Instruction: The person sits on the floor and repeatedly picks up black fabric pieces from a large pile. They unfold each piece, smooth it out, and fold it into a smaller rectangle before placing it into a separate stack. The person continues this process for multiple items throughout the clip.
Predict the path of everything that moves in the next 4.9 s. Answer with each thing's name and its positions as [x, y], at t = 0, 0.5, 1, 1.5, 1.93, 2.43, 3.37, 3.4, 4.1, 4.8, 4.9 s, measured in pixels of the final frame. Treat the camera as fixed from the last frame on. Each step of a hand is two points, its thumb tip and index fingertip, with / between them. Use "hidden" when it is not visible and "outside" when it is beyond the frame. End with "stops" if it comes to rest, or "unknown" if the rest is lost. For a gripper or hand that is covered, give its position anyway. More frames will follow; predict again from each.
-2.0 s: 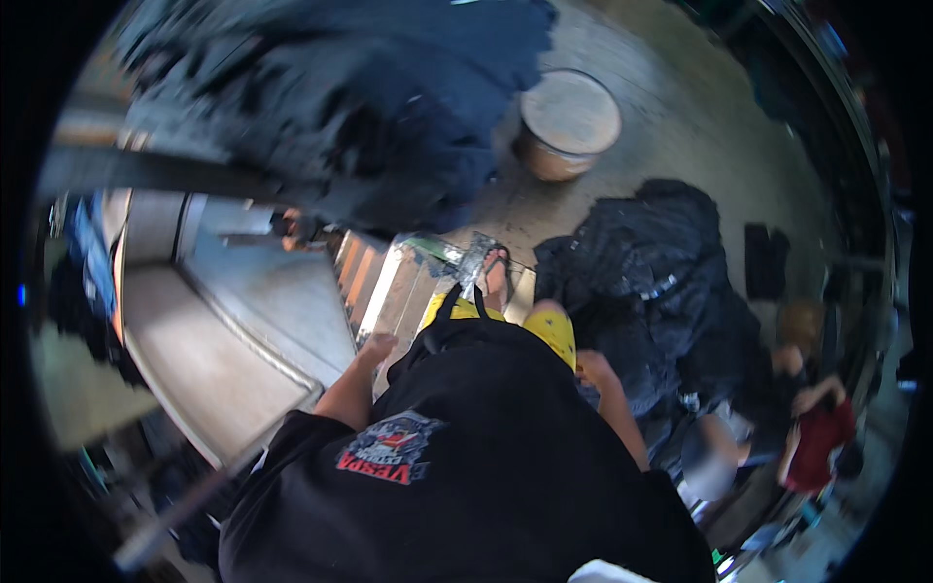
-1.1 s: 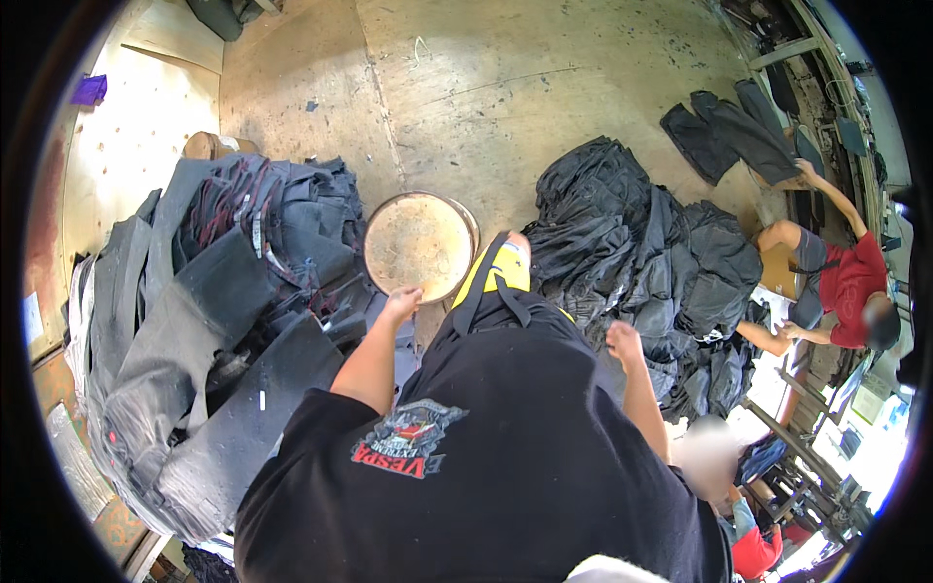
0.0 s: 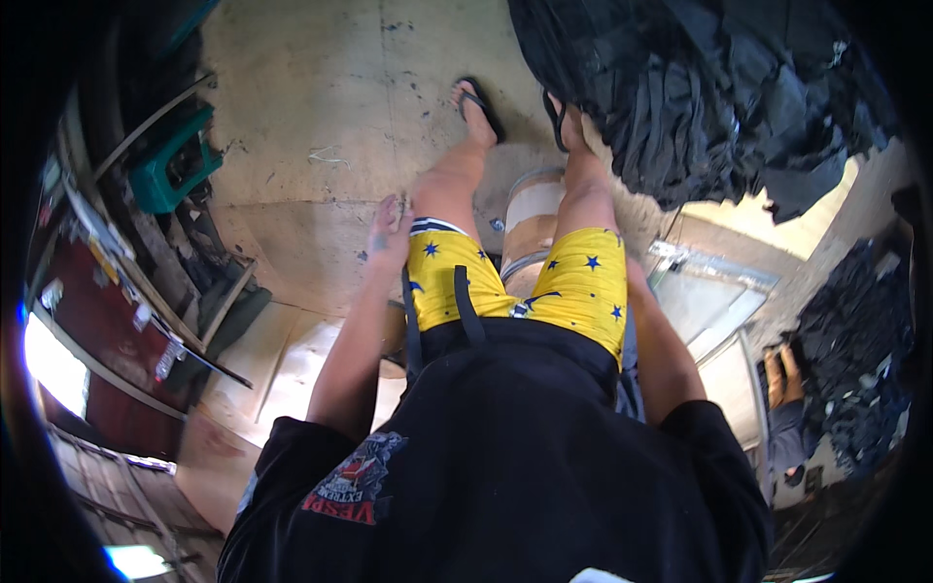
brown cardboard drum: [534, 230] [535, 231] [524, 214] [516, 205] [511, 194] [503, 193] stops
black shorts: hidden hidden hidden hidden hidden [676, 147] [698, 161] [709, 151] [594, 137] [510, 171] [484, 178]
left hand: [409, 210]/[396, 194] [438, 182]/[422, 156] [436, 168]/[426, 151] [432, 161]/[423, 143] [406, 156]/[396, 139] [390, 153]/[374, 137] [507, 289]/[509, 279] [508, 284]/[509, 275] [508, 222]/[501, 217] [478, 180]/[480, 176] [448, 198]/[452, 195]
right hand: [607, 259]/[608, 252] [562, 186]/[567, 179] [568, 216]/[570, 209] [566, 226]/[566, 217] [558, 249]/[558, 235] [648, 193]/[664, 180] [725, 249]/[729, 236] [740, 271]/[746, 255] [615, 218]/[634, 210] [567, 226]/[563, 196] [547, 230]/[546, 209]

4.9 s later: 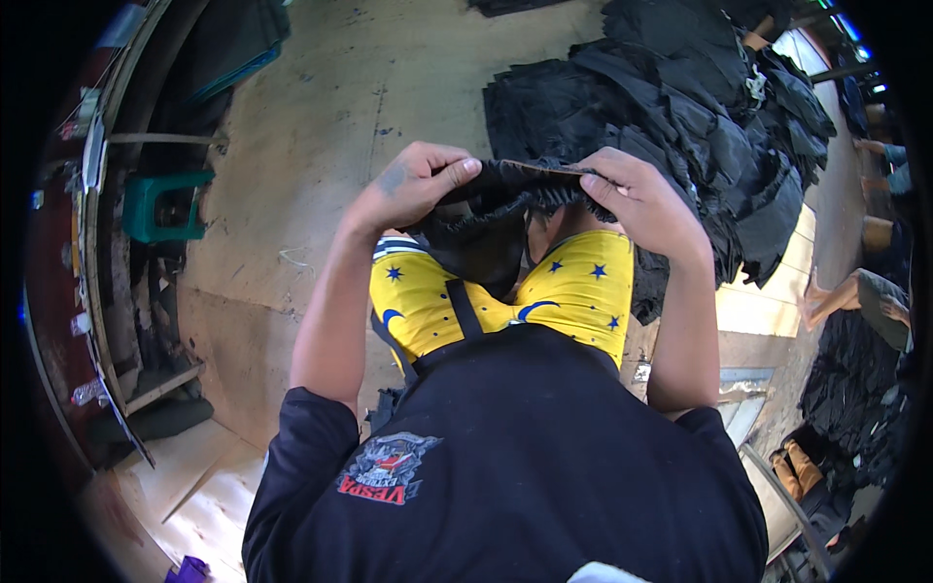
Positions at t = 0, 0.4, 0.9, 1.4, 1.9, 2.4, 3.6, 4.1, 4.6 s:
black shorts: [496, 211] [491, 210] [484, 192] [466, 184] [461, 211] [386, 123] [447, 116] stops
black shorts: hidden hidden hidden hidden hidden [664, 188] [648, 223] [734, 160] [442, 177]
left hand: [475, 169]/[474, 185] [430, 206]/[434, 171] [440, 188]/[448, 192] [433, 183]/[426, 172] [450, 202]/[445, 192] [361, 145]/[369, 138] [474, 243]/[472, 237] [488, 186]/[492, 183] [374, 163]/[401, 148]
right hand: [586, 183]/[579, 174] [574, 174]/[585, 190] [559, 185]/[559, 197] [565, 191]/[552, 194] [482, 285]/[475, 249] [636, 222]/[642, 200] [644, 248]/[638, 264] [713, 162]/[720, 174] [470, 284]/[482, 269]

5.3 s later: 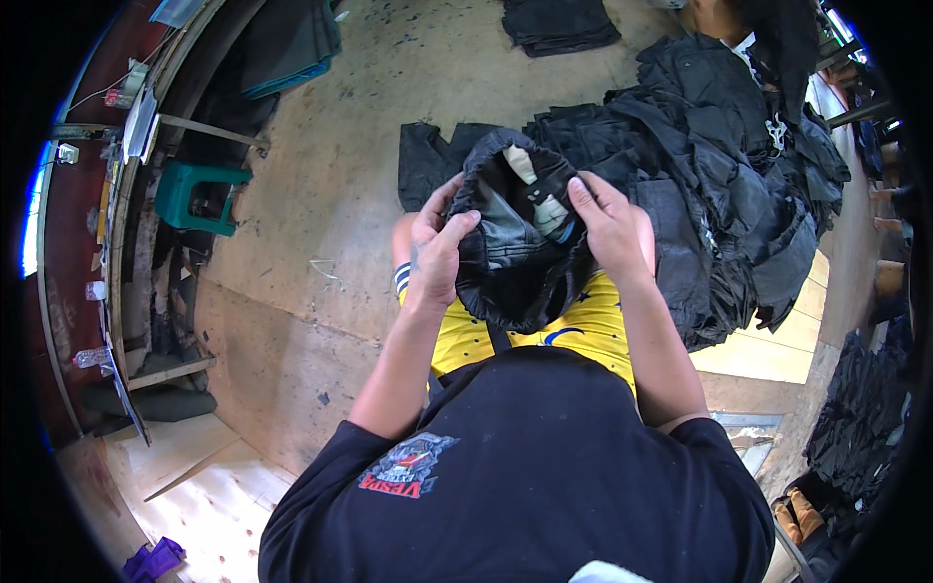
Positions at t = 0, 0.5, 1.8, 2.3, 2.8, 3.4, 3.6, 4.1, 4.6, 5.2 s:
black shorts: [518, 233] [494, 211] [338, 297] [314, 296] [300, 267] [433, 130] [486, 133] stops
black shorts: hidden hidden [675, 249] [675, 249] [675, 249] [675, 249] [675, 249] [664, 255] [665, 247] [533, 165]
left hand: [474, 214]/[465, 177] [502, 211]/[471, 209] [274, 313]/[283, 290] [247, 323]/[257, 294] [257, 261]/[270, 238] [387, 177]/[409, 177] [479, 242]/[470, 242] [491, 261]/[489, 255] [498, 253]/[497, 250] [490, 137]/[524, 150]
right hand: [570, 179]/[557, 183] [504, 241]/[493, 222] [599, 245]/[612, 215] [598, 244]/[613, 217] [592, 239]/[605, 215] [605, 243]/[619, 222] [650, 241]/[655, 231] [658, 296]/[647, 311] [705, 292]/[706, 290] [522, 323]/[515, 294]

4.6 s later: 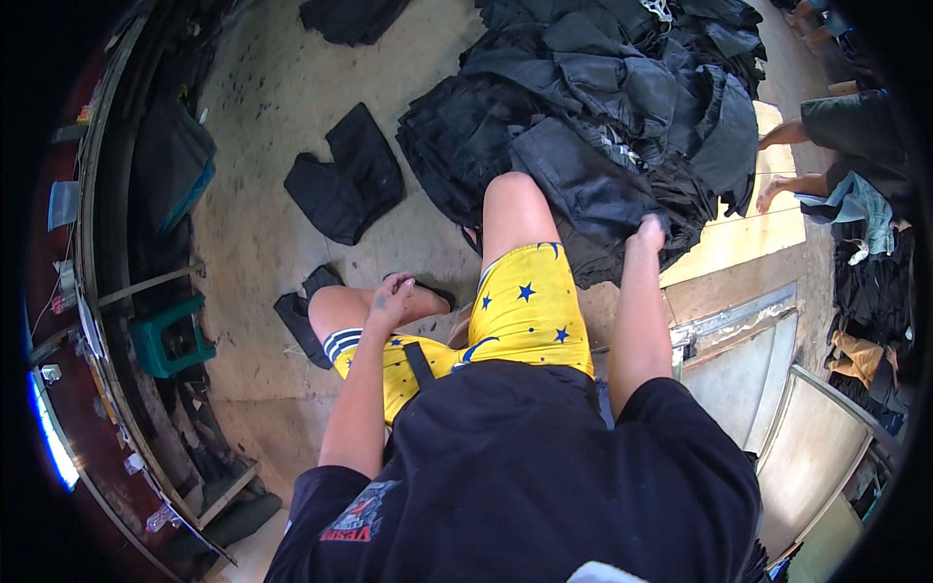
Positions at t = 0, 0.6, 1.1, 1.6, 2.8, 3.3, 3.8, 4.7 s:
black shorts: [586, 182] [382, 197] [375, 245] [275, 159] [336, 180] stops
stack of black shorts: hidden hidden hidden [589, 218] [589, 218] [611, 208] [715, 166] [506, 310]
left hand: [410, 281]/[412, 276] [307, 219]/[350, 203] [287, 253]/[324, 225] [211, 223]/[224, 183] [307, 415]/[308, 415] [319, 375]/[318, 372] [288, 306]/[287, 297] [485, 234]/[454, 181]
right hand: [646, 212]/[646, 208] [415, 374]/[393, 353] [384, 277]/[380, 211] [604, 226]/[620, 216] [618, 269]/[591, 259] [658, 247]/[640, 238] [732, 195]/[754, 163] [572, 384]/[538, 355]

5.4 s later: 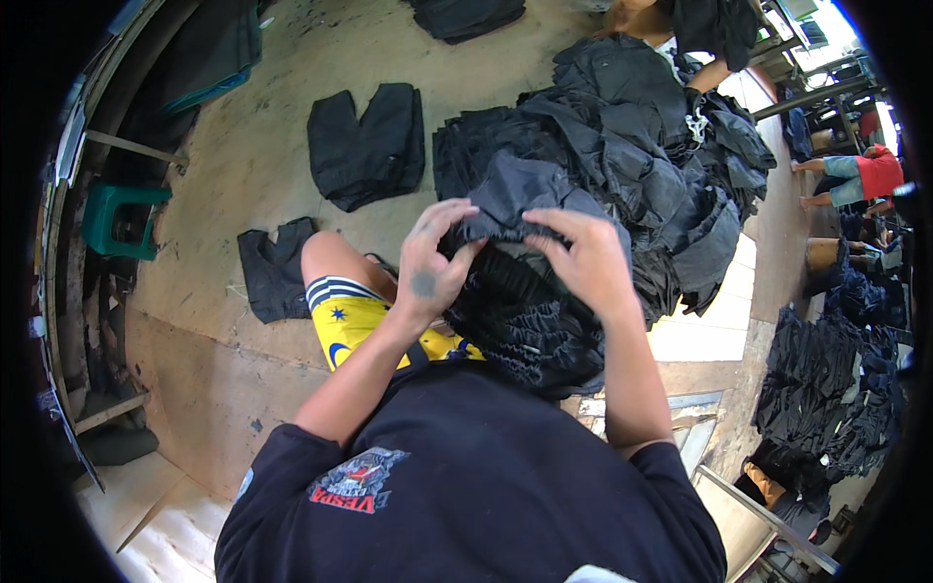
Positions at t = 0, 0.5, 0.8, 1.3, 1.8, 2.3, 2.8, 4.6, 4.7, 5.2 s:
black shorts: [532, 211] [485, 224] [471, 229] [374, 201] [243, 230] [238, 296] stops
black shorts: hidden hidden hidden hidden [519, 208] [536, 210] [489, 142] [344, 150] stops
left hand: [475, 234]/[474, 217] [431, 155]/[432, 135] [422, 167]/[408, 130] [417, 196]/[427, 188] [210, 276]/[219, 266] [305, 231]/[290, 221] [464, 168]/[461, 146] [478, 202]/[478, 192] [499, 180]/[493, 157] [456, 161]/[437, 153]
right hand: [535, 240]/[534, 221] [514, 155]/[523, 173] [506, 141]/[504, 165] [413, 212]/[390, 209] [524, 247]/[536, 222] [572, 215]/[578, 207] [595, 146]/[577, 127] [518, 227]/[528, 221] [523, 191]/[524, 197] [523, 148]/[525, 141]

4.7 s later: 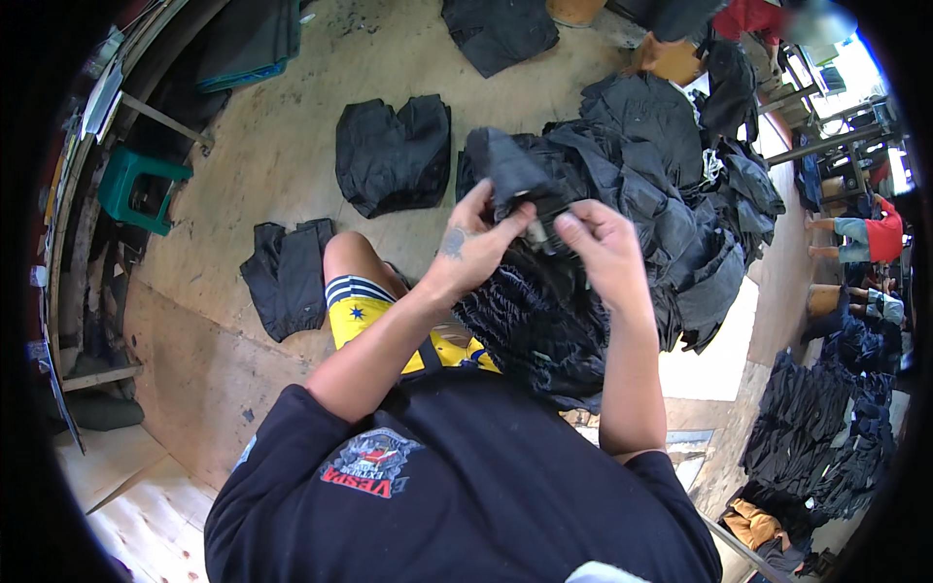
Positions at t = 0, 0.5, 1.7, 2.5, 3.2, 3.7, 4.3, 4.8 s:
black shorts: [525, 189] [516, 200] [300, 240] [397, 154] stops
black shorts: hidden hidden [536, 245] [536, 249] [519, 218] [497, 222] [265, 252] [286, 275]
left hand: [536, 206]/[530, 183] [501, 183]/[478, 173] [253, 214]/[267, 198] [369, 203]/[385, 205] [498, 208]/[465, 161] [482, 197]/[494, 208] [262, 298]/[266, 313] [467, 226]/[467, 253]
right hand: [555, 218]/[554, 223] [563, 180]/[563, 173] [518, 294]/[526, 261] [540, 281]/[554, 273] [576, 181]/[560, 184] [467, 257]/[473, 217] [516, 311]/[524, 303] [527, 288]/[528, 259]

